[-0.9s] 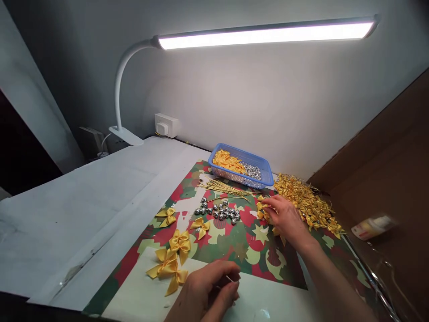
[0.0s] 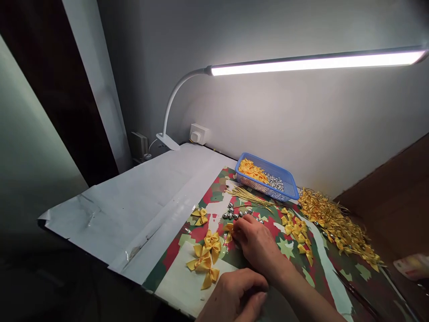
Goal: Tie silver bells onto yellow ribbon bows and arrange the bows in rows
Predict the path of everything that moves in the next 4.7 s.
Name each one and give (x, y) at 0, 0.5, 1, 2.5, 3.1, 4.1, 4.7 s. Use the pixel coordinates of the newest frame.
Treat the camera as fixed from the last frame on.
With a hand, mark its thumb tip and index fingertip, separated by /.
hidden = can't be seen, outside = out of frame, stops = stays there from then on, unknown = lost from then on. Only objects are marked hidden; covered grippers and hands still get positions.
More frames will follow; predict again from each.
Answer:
yellow ribbon bow: (229, 232) (270, 277) (290, 291) (277, 308) (285, 307) outside (280, 302)
left hand: (264, 297)/(273, 307) (266, 271)/(260, 267) (288, 267)/(290, 289) (264, 298)/(268, 314) (291, 307)/(277, 314) (284, 308)/(276, 320) (289, 309)/(277, 294)
right hand: (239, 231)/(233, 234) (281, 271)/(270, 280) (300, 295)/(283, 282) (287, 305)/(290, 318) (282, 315)/(279, 309) (281, 308)/(281, 317) (284, 294)/(275, 274)

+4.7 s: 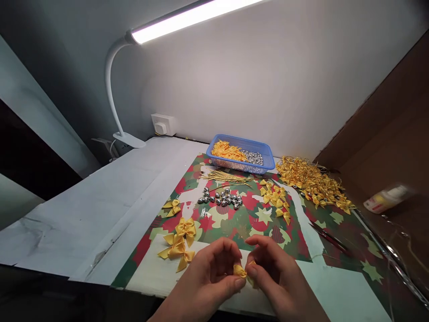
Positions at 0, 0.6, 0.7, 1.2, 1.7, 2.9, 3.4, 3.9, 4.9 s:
yellow ribbon bow: (243, 273) (244, 275) (244, 273) (241, 266) (239, 261) (266, 208) (270, 205) (263, 204) hidden
yellow ribbon bow: (186, 228) (186, 228) (186, 228) (186, 228) (186, 228) (186, 228) (186, 228) (186, 228) (209, 226)
left hand: (250, 277)/(241, 266) (244, 256)/(243, 264) (239, 250)/(243, 252) (244, 266)/(243, 252) (248, 269)/(242, 269) (238, 252)/(237, 242) unknown
right hand: (247, 264)/(242, 248) (248, 269)/(245, 252) (252, 266)/(246, 251) (248, 263)/(245, 267) (243, 245)/(243, 258) (269, 202)/(272, 211) (275, 200)/(272, 202) (262, 205)/(265, 210) (210, 226)/(212, 232)

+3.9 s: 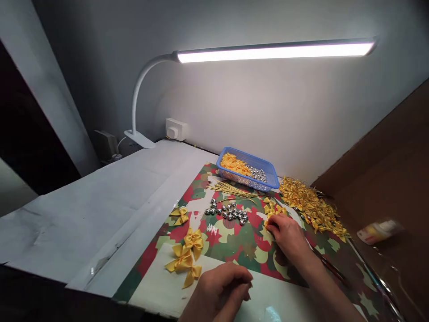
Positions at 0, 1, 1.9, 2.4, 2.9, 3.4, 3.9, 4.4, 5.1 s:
yellow ribbon bow: (194, 239) (223, 237) (265, 286) (261, 286) (255, 294) (265, 294) (261, 302) (259, 309) (257, 311)
left hand: (250, 284)/(255, 288) (251, 300)/(253, 321) (267, 279)/(271, 275) (269, 293)/(263, 293) (260, 270)/(257, 287) (264, 289)/(265, 298) (267, 292)/(259, 302) (265, 295)/(258, 307) (270, 296)/(256, 303)
right hand: (268, 222)/(271, 228) (227, 238)/(227, 244) (271, 285)/(264, 284) (268, 291)/(261, 285) (263, 290)/(265, 301) (275, 289)/(267, 289) (265, 299)/(266, 307) (267, 298)/(273, 318) (267, 309)/(275, 321)

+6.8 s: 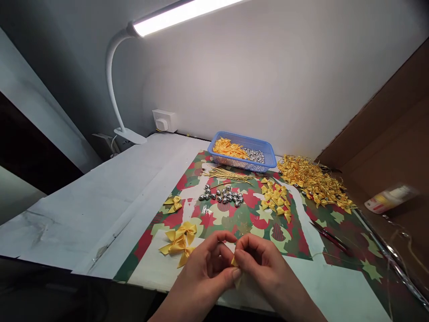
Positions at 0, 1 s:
left hand: (245, 268)/(238, 245) (246, 258)/(228, 274)
right hand: (234, 248)/(240, 265) (250, 241)/(248, 265)

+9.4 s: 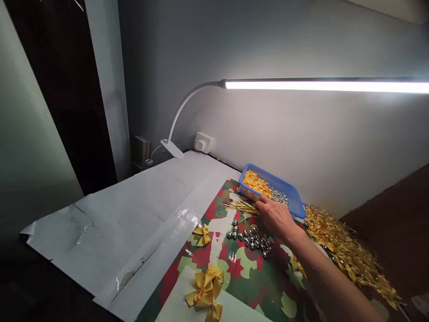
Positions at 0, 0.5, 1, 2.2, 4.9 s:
yellow ribbon bow: (214, 276) (214, 276) (214, 276) outside hidden
bundle of gold twist ties: (244, 206) (242, 204) (254, 206) stops
right hand: (257, 212)/(258, 209) (248, 214)/(249, 209) (255, 252)/(250, 258) outside (254, 271)/(244, 273)

